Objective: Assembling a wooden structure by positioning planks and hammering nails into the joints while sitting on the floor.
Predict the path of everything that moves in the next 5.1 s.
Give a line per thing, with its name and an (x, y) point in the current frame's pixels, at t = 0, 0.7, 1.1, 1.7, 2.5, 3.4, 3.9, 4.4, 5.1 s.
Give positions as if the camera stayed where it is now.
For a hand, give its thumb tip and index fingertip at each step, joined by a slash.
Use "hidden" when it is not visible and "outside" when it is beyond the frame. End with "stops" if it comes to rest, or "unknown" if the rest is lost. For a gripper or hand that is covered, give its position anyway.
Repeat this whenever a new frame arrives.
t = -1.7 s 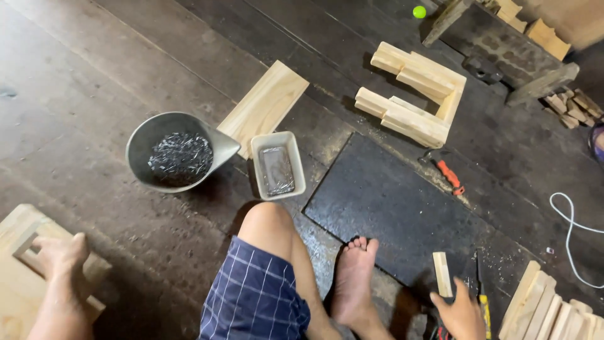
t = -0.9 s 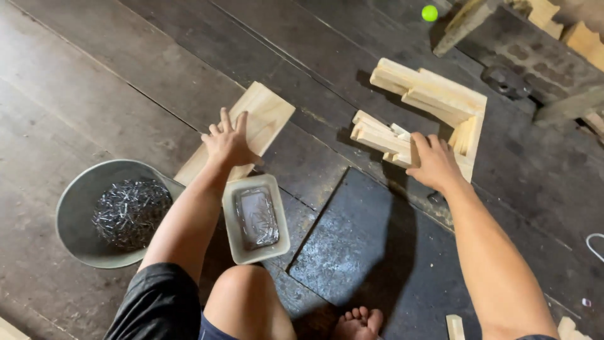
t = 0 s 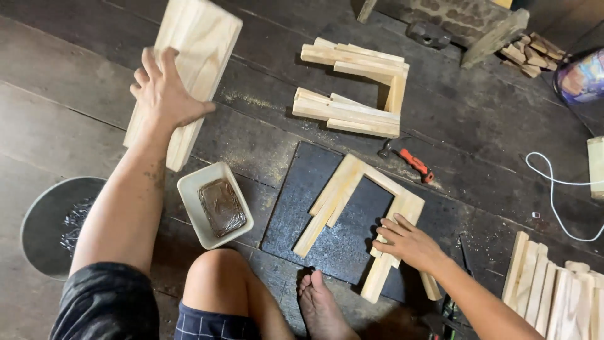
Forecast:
wide wooden plank: (189, 151) (346, 189) (357, 228) (345, 225) (338, 217) (351, 191) (360, 187) stops
wide wooden plank: (184, 80) (375, 220) (413, 213) (422, 182) (378, 113) stops
U-shaped wooden frame: (363, 217) (376, 191) (376, 191) (376, 191) (376, 191) (376, 191) (376, 191) (366, 217) (354, 211)
short wooden strip: (429, 284) (429, 284) (429, 284) (429, 284) hidden (417, 257) (341, 223) stops
left hand: (205, 108)/(174, 53) (387, 228)/(340, 173) (361, 220)/(338, 199) (338, 218)/(321, 208) (306, 247)/(308, 210) (347, 221)/(364, 181) (323, 230)/(330, 209) (315, 223)/(324, 215) (316, 216)/(323, 214)
right hand: (394, 251)/(378, 242) (369, 255)/(384, 214) (420, 225)/(420, 212) (436, 190)/(438, 184) (364, 142)/(363, 142) (413, 274)/(421, 263) (354, 232)/(354, 229) (363, 247)/(379, 237) (362, 240)/(381, 232)

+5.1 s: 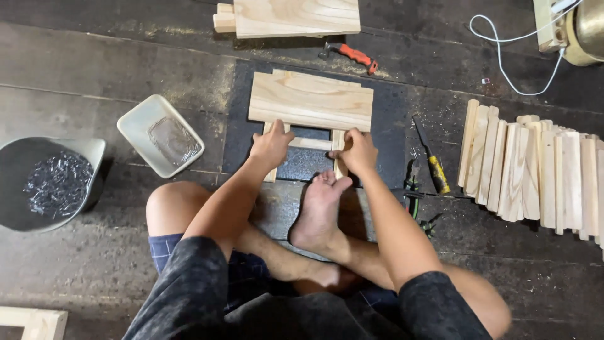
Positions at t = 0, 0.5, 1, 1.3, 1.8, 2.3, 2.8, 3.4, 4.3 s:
wide wooden plank: (311, 102) (311, 102) (311, 102) (311, 102) (311, 102) (311, 102) (313, 121) (313, 122) (308, 123)
U-shaped wooden frame: (307, 126) (313, 131) (313, 122) (314, 120) (312, 120) (316, 91) stops
left hand: (283, 146)/(289, 142) (283, 148)/(288, 142) (279, 141)/(282, 137) (279, 144)/(281, 139) (278, 145)/(285, 139) (279, 136)/(284, 126) (266, 142)/(272, 120) (262, 144)/(271, 120) (274, 144)/(271, 119)
right hand: (329, 155)/(346, 143) (332, 155)/(353, 142) (326, 147)/(342, 136) (327, 149)/(341, 130) (327, 148)/(326, 136) (340, 149)/(347, 127) (356, 150)/(350, 131) (351, 150)/(350, 134) (343, 153)/(345, 136)

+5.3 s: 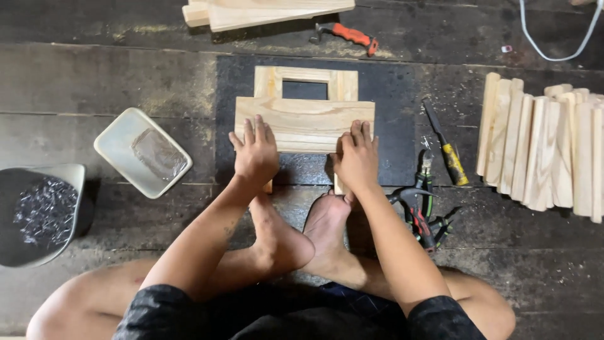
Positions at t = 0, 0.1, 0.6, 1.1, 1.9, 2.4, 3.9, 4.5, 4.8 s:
wide wooden plank: (305, 126) (305, 127) (305, 124) (306, 124) (301, 139) stops
claw hammer with red and black handle: (418, 215) (418, 215) (418, 215) (418, 215) (411, 212) (406, 216) (402, 212) stops
left hand: (267, 146)/(264, 125) (266, 144)/(265, 125) (269, 140)/(266, 123) (271, 143)/(267, 124) (128, 153)/(126, 144) (152, 171)/(149, 168) (318, 151)/(328, 149) (328, 152)/(328, 131) (329, 151)/(328, 132)
right hand: (332, 158)/(345, 137) (334, 158)/(345, 138) (335, 158)/(345, 139) (336, 157)/(348, 139) (403, 211)/(420, 197) (400, 234)/(406, 223) (390, 222)/(402, 220) stops

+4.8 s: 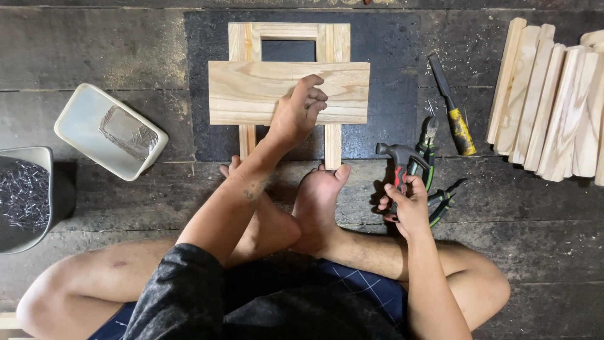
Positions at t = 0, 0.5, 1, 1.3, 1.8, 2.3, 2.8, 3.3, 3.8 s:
claw hammer with red and black handle: (400, 172) (401, 170) (400, 171) (399, 171) (399, 171) (366, 135) (350, 123) (358, 119) (366, 124)
small metal nail: (309, 108) (323, 107) (327, 106) (326, 107) (330, 109) (333, 109) (334, 104) hidden hidden
left hand: (321, 104)/(321, 81) (326, 104)/(320, 98) (329, 107)/(322, 100) (329, 107)/(322, 102) (332, 112)/(325, 102) (328, 112)/(326, 97) (324, 109)/(327, 94) (327, 113)/(335, 88) (330, 111)/(333, 89)
right hand: (388, 185)/(399, 183) (389, 183)/(402, 180) (389, 185)/(403, 182) (387, 186)/(402, 182) (388, 185)/(403, 179) (360, 164)/(375, 129) (353, 150)/(355, 116) (357, 150)/(360, 114) (360, 149)/(370, 129)

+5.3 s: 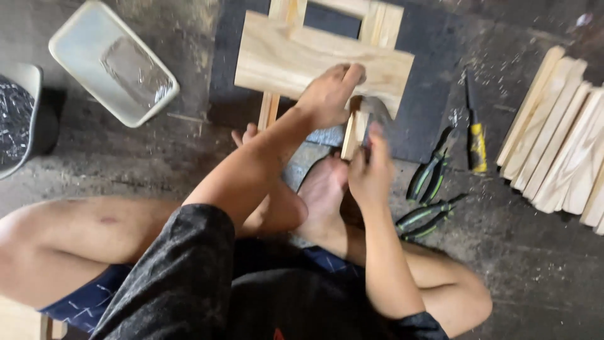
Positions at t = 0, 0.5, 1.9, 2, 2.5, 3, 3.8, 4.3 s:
wide wooden plank: (323, 64) (325, 63) (310, 69) stops
claw hammer with red and black handle: (374, 125) (371, 119) (372, 130) (375, 131) (374, 132) (375, 136) (379, 136) (355, 124)
small metal nail: hidden hidden hidden hidden (244, 69) (281, 78) (295, 75) (298, 78)
left hand: (352, 104)/(360, 77) (345, 105)/(357, 77) (155, 80)/(156, 83) (165, 83)/(166, 85) (241, 79)/(248, 69) (283, 88)/(286, 74) (302, 78)/(297, 72) (304, 83)/(298, 77)
right hand: (366, 149)/(380, 133) (362, 146)/(377, 127) (360, 150)/(374, 130) (360, 153)/(373, 133) (365, 151)/(376, 133) (364, 153)/(377, 132) (365, 152)/(377, 131) (342, 143)/(356, 116)

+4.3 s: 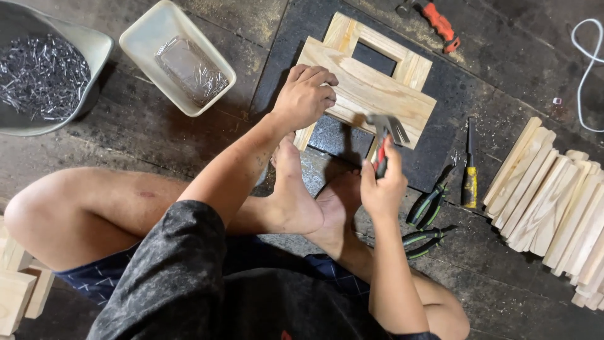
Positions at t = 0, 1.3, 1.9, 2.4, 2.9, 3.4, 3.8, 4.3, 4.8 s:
wide wooden plank: (363, 93) (360, 88) (363, 85) (364, 92) (363, 91) (363, 91) (362, 96) (365, 107) (367, 87)
claw hammer with red and black handle: (384, 144) (378, 137) (363, 114) (361, 124) (359, 128) (361, 130) (355, 137) (360, 150) (346, 117)
left hand: (336, 104)/(332, 98) (306, 100)/(320, 90) (311, 102)/(315, 94) (310, 99)/(318, 90) (312, 92)/(317, 91) (312, 96)/(317, 97) (312, 99)/(319, 97) (308, 106)/(317, 104) (302, 105)/(316, 97)
right hand: (369, 158)/(386, 138) (363, 160)/(376, 137) (350, 139)/(358, 114) (350, 143)/(356, 129) (347, 145)/(354, 133) (343, 146)/(350, 136) (341, 151)/(352, 139) (340, 156)/(348, 143) (335, 149)/(340, 128)

